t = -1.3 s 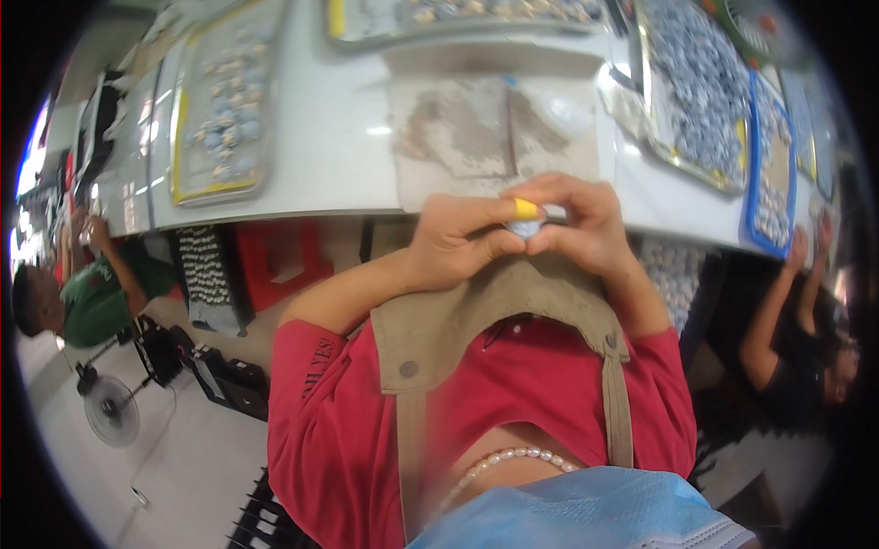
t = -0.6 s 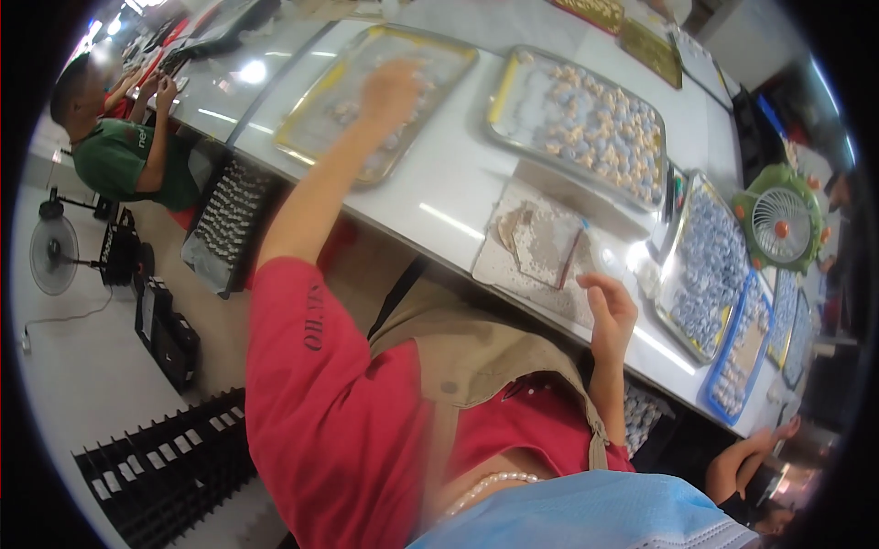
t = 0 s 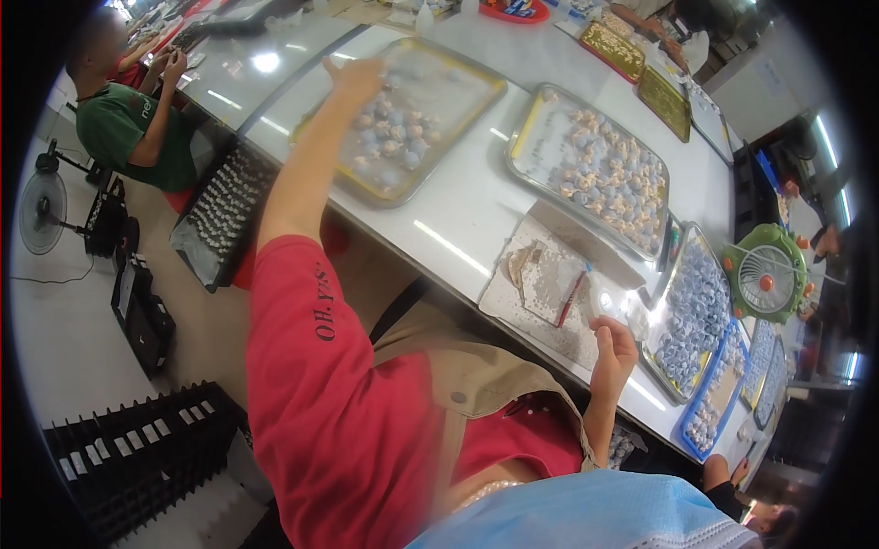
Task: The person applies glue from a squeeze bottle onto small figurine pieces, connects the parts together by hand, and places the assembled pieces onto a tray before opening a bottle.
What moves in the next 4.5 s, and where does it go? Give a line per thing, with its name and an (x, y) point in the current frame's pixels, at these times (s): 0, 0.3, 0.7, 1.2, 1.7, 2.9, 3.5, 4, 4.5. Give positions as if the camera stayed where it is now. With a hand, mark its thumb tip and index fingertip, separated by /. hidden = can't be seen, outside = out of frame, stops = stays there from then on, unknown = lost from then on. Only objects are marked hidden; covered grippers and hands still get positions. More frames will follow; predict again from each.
left hand: (375, 80)/(377, 72) (334, 80)/(334, 72) (350, 94)/(353, 76) (335, 90)/(335, 81) (285, 136)/(287, 134) (267, 501)/(273, 518) (362, 223)/(355, 216) (358, 179)/(350, 168) (289, 266)/(285, 248)
right hand: (602, 329)/(599, 320) (607, 342)/(609, 332) (593, 348)/(595, 341) (588, 347)/(590, 337) (589, 344)/(591, 333) (577, 334)/(582, 326) (566, 327)/(573, 320) (548, 333)/(555, 324) (501, 340)/(502, 330)

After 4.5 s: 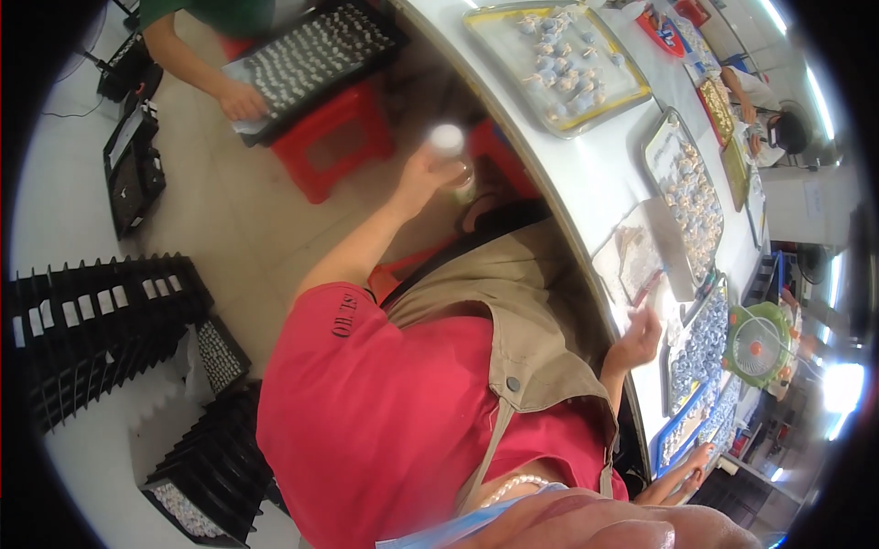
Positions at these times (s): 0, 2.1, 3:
clear bottle of yellow drink: (455, 172) (631, 326) (676, 284)
white bottle cap: (445, 140) (744, 374) (749, 462)
left hand: (464, 166)/(459, 144) (594, 377)/(640, 312) (645, 338)/(701, 229)
right hand: (642, 312)/(646, 305) (722, 402)/(759, 353) (746, 477)/(761, 451)

